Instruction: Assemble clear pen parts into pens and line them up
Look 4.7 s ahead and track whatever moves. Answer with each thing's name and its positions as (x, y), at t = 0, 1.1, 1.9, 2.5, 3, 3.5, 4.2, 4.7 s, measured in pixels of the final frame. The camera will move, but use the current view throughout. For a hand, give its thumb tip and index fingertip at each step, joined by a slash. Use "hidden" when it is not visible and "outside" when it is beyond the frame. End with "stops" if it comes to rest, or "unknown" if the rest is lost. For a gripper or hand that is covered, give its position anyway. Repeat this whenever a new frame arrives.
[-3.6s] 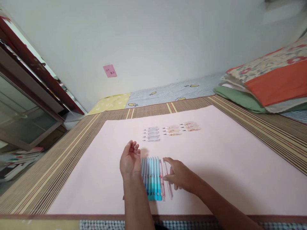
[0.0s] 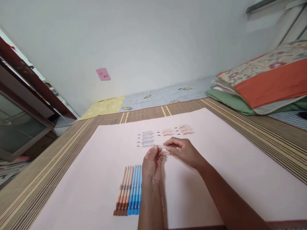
white pen refill with dark tip: (167, 151) (169, 153) (176, 136) (172, 138) (166, 142) stops
left hand: (156, 145)/(157, 147) (150, 147)/(151, 148) (152, 148)/(152, 148) (153, 147)/(153, 147) (157, 145)/(156, 144) (158, 146)/(155, 142) (160, 144)/(159, 146) (161, 144)/(159, 147)
right hand: (167, 147)/(164, 146) (179, 151)/(177, 154) (181, 133)/(181, 134) (178, 133)/(178, 136) (173, 137)/(168, 138) (175, 136)/(170, 138) (175, 136)/(174, 144) (175, 136)/(174, 144)

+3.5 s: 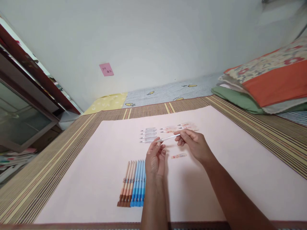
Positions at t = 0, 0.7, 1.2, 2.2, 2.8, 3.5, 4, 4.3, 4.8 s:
white pen refill with dark tip: (172, 137) (172, 138) (171, 138) (162, 136) (164, 138) (167, 142) (169, 143) hidden hidden
clear pen barrel with pink pattern: (179, 156) (179, 156) (179, 156) (178, 140) (180, 134) (181, 141) (180, 144) (177, 144) (176, 144)
left hand: (162, 142)/(159, 138) (163, 140)/(162, 142) (165, 140)/(163, 143) (153, 142)/(154, 143) (155, 141)/(154, 144) (160, 140)/(159, 145) (163, 141)/(162, 145) (165, 143)/(163, 139) (165, 143)/(163, 140)
right hand: (180, 132)/(174, 135) (180, 133)/(178, 140) (180, 133)/(178, 140) (177, 142)/(178, 144) (181, 136)/(179, 136) (178, 140)/(176, 141) (176, 143)/(174, 146) (177, 143)/(178, 149) (176, 143)/(177, 149)

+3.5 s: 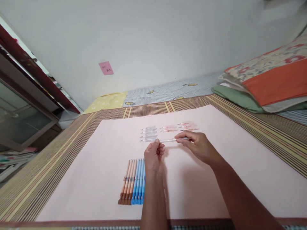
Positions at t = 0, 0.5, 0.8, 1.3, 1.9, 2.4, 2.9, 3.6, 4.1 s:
clear pen barrel with pink pattern: (181, 139) (180, 142) (177, 143) (176, 143) (175, 143) (175, 143) (175, 144) (176, 145) (174, 143)
clear pen grip section: (158, 141) (161, 142) (165, 141) (165, 141) (164, 141) (163, 140) (163, 140) (162, 143) (158, 141)
left hand: (160, 139)/(159, 144) (163, 140)/(162, 144) (165, 142)/(163, 138) (165, 142)/(163, 139) (165, 142)/(164, 135) (165, 142)/(162, 135) (166, 141)/(165, 138) (167, 140)/(166, 140) (156, 137)/(158, 139)
right hand: (178, 139)/(176, 140) (176, 142)/(174, 144) (177, 142)/(178, 148) (176, 142)/(177, 148) (177, 142)/(177, 148) (176, 143)/(175, 147) (175, 144)/(176, 148) (174, 146)/(174, 149) (183, 141)/(172, 140)

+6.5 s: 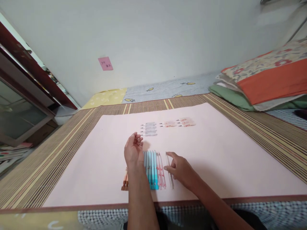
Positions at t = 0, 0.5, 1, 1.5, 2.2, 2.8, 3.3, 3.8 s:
bunch of clear pink pen parts with refill: (188, 125) (188, 125) (188, 125) (188, 125) (188, 125) (188, 125) (189, 126) (192, 131)
left hand: (135, 134)/(136, 133) (138, 134)/(138, 133) (139, 134)/(140, 133) (142, 134)/(143, 133) stops
right hand: (167, 167)/(165, 154) (171, 177)/(164, 164) (172, 188)/(164, 177) (173, 187)/(166, 179) (176, 171)/(172, 168) (188, 130)/(187, 123) (196, 129)/(191, 124) (197, 130)/(191, 128)

